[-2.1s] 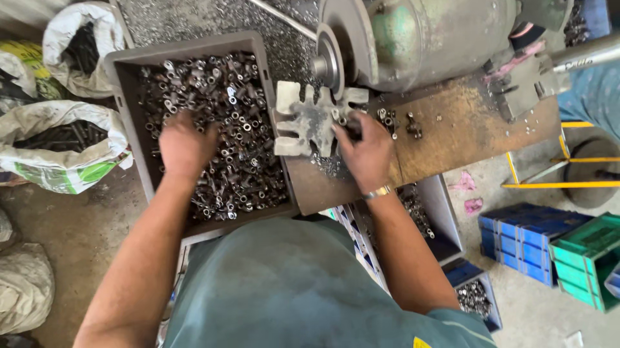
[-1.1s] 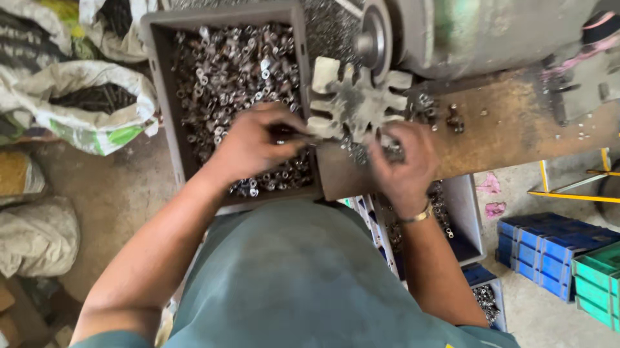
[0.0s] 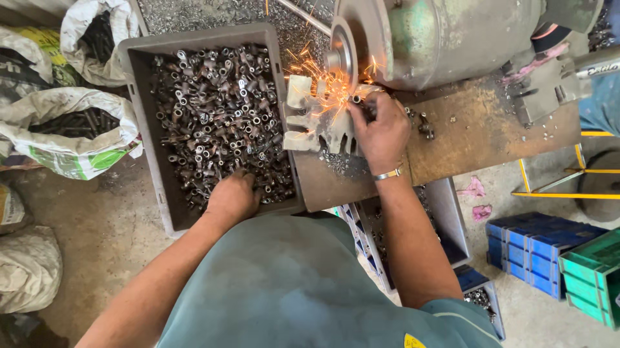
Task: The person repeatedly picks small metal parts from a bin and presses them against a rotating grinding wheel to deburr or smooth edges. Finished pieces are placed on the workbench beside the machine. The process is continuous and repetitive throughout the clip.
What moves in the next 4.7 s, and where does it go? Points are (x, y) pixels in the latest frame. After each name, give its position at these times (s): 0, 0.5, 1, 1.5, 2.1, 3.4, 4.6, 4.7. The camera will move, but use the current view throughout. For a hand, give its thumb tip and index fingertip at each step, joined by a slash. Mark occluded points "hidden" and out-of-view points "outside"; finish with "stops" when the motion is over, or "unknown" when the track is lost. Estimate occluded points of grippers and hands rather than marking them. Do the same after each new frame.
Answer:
small metal eyelet part: (361, 102) (361, 125) hidden hidden hidden hidden hidden hidden
small metal eyelet part: hidden hidden (308, 173) (355, 115) (360, 104) hidden hidden hidden
small metal eyelet part: hidden hidden hidden hidden hidden (331, 150) (376, 126) (398, 137)
left hand: (260, 192)/(250, 184) (261, 190)/(255, 182) (297, 155)/(314, 125) (252, 186)/(248, 176) (257, 167)/(250, 156) (316, 156)/(314, 147) (206, 149)/(201, 142) (199, 143)/(192, 140)
right hand: (347, 104)/(368, 101) (361, 133)/(371, 129) (303, 187)/(314, 163) (345, 117)/(361, 113) (344, 105)/(362, 102) (332, 153)/(344, 141) (359, 119)/(379, 117) (377, 127)/(394, 123)

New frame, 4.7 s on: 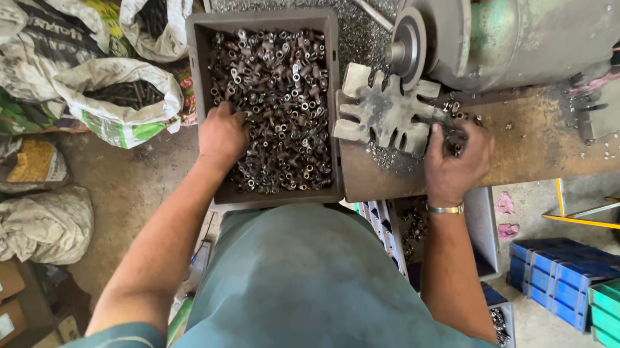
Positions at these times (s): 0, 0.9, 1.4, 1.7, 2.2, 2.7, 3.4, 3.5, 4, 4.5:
small metal eyelet part: hidden (415, 119) (415, 102) (411, 99) hidden hidden hidden hidden hidden hidden
small metal eyelet part: hidden hidden hidden hidden (355, 166) (411, 105) (407, 106) (422, 119) hidden hidden
small metal eyelet part: hidden hidden hidden hidden hidden hidden hidden hidden (363, 151) (411, 113)
left hand: (247, 123)/(241, 120) (274, 140)/(265, 127) (246, 138)/(239, 125) (256, 139)/(250, 124) (349, 159)/(348, 154) (268, 135)/(260, 117) (215, 119)/(211, 124) (215, 119)/(213, 121) (340, 154)/(345, 146) (295, 172)/(291, 156)
right hand: (431, 126)/(451, 123) (402, 120)/(422, 113) (404, 102)/(425, 102) (399, 99)/(419, 97) (352, 176)/(368, 155) (399, 108)/(418, 106) (392, 107)/(414, 102) (412, 117)/(431, 112) (350, 160)/(365, 140) (400, 114)/(418, 105)

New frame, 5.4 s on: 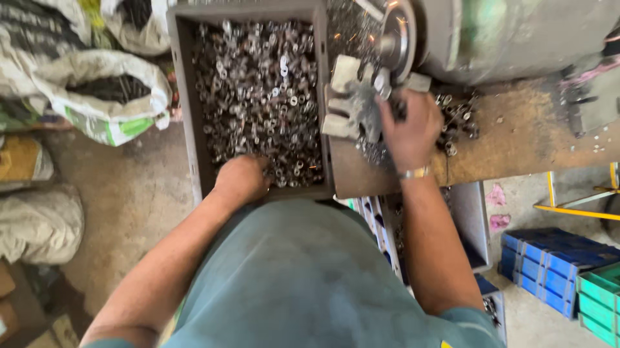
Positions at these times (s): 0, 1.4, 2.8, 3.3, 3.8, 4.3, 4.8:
small metal eyelet part: hidden hidden (355, 139) (399, 99) (398, 97) hidden hidden
small metal eyelet part: hidden hidden hidden hidden hidden (346, 148) (401, 101)
left hand: (265, 176)/(259, 169) (271, 159)/(268, 153) (329, 144)/(333, 121) (282, 168)/(277, 155) (285, 168)/(278, 153) (338, 161)/(344, 131) (285, 170)/(288, 163)
right hand: (382, 100)/(401, 98) (393, 115)/(412, 107) (351, 148)/(368, 132) (390, 101)/(407, 99) (386, 95)/(407, 89) (353, 172)/(368, 143) (390, 104)/(409, 100)

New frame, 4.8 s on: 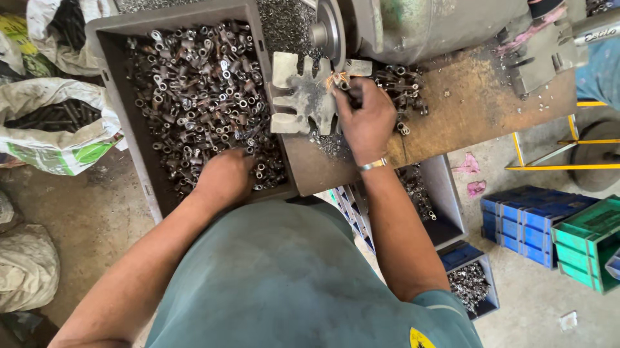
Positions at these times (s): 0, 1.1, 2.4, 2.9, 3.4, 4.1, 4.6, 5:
small metal eyelet part: hidden (267, 144) (350, 81) (369, 95) hidden hidden hidden hidden
small metal eyelet part: hidden hidden hidden hidden (302, 143) (351, 80) (334, 104) (388, 111)
left hand: (247, 174)/(249, 167) (265, 145)/(264, 140) (253, 172)/(256, 157) (260, 165)/(262, 151) (282, 140)/(293, 96) (250, 151)/(246, 134) (242, 117)/(233, 104) (247, 115)/(244, 103)
right hand: (336, 92)/(353, 85) (314, 149)/(332, 126) (341, 85)/(360, 81) (356, 90)/(373, 84) (301, 149)/(310, 133) (341, 83)/(360, 80) (329, 102)/(341, 101) (374, 110)/(392, 102)

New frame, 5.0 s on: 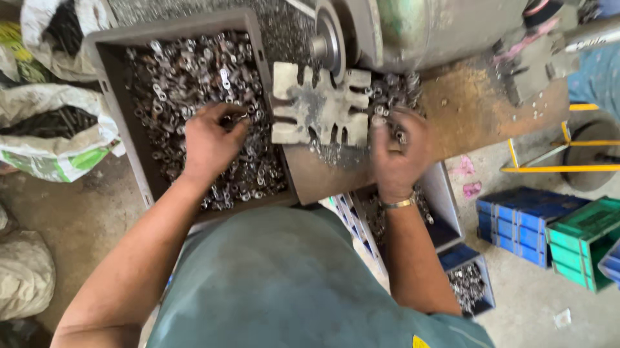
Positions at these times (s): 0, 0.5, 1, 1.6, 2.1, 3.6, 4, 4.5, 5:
small metal eyelet part: (237, 119) (348, 106) (344, 101) (346, 89) (345, 120) hidden hidden hidden hidden
small metal eyelet part: hidden hidden hidden hidden hidden hidden hidden (291, 159) (345, 98)
left hand: (247, 124)/(243, 112) (289, 147)/(291, 135) (283, 157)/(284, 148) (276, 168)/(275, 155) (183, 88)/(183, 80) (271, 183)/(261, 169) (278, 175)/(268, 166) (278, 162)/(281, 150) (268, 176)/(257, 165)
right hand: (373, 121)/(391, 113) (334, 109)/(354, 100) (334, 103)/(351, 101) (335, 92)/(355, 87) (343, 119)/(357, 115) (335, 94)/(353, 92) (330, 89)/(347, 86) (313, 171)/(326, 146) (337, 102)/(351, 94)

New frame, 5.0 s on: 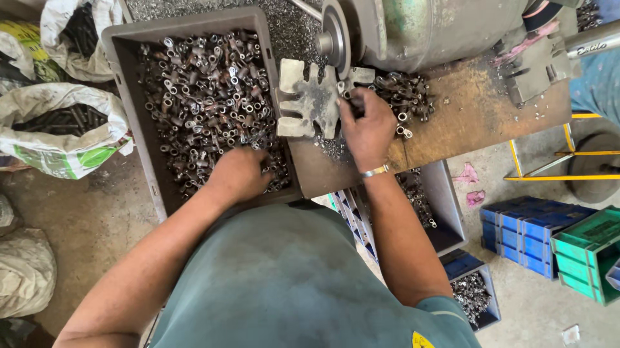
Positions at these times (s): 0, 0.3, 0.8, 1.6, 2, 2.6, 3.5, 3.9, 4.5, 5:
small metal eyelet part: hidden hidden hidden (340, 118) (349, 93) (339, 85) hidden hidden hidden hidden
small metal eyelet part: hidden hidden hidden hidden hidden hidden (225, 127) (229, 148) (298, 165) (295, 178)
bunch of small metal parts: (406, 98) (406, 98) (406, 98) (406, 98) (406, 98) (406, 98) (408, 98) (435, 145) (427, 212) (427, 212)
left hand: (272, 173)/(261, 162) (253, 184)/(253, 178) (258, 186)/(256, 178) (297, 138)/(291, 138) (281, 160)/(275, 156) (275, 188)/(268, 178) (240, 127)/(230, 124) (227, 153)/(227, 145) (297, 170)/(301, 161) (292, 178)/(294, 169)
right hand: (340, 100)/(354, 93) (343, 94)/(358, 91) (336, 92)/(350, 85) (329, 122)/(345, 111) (342, 95)/(357, 91) (335, 91)/(349, 86) (365, 100)/(376, 69) (411, 150)/(419, 125) (427, 118)/(474, 93) (387, 83)/(427, 66)

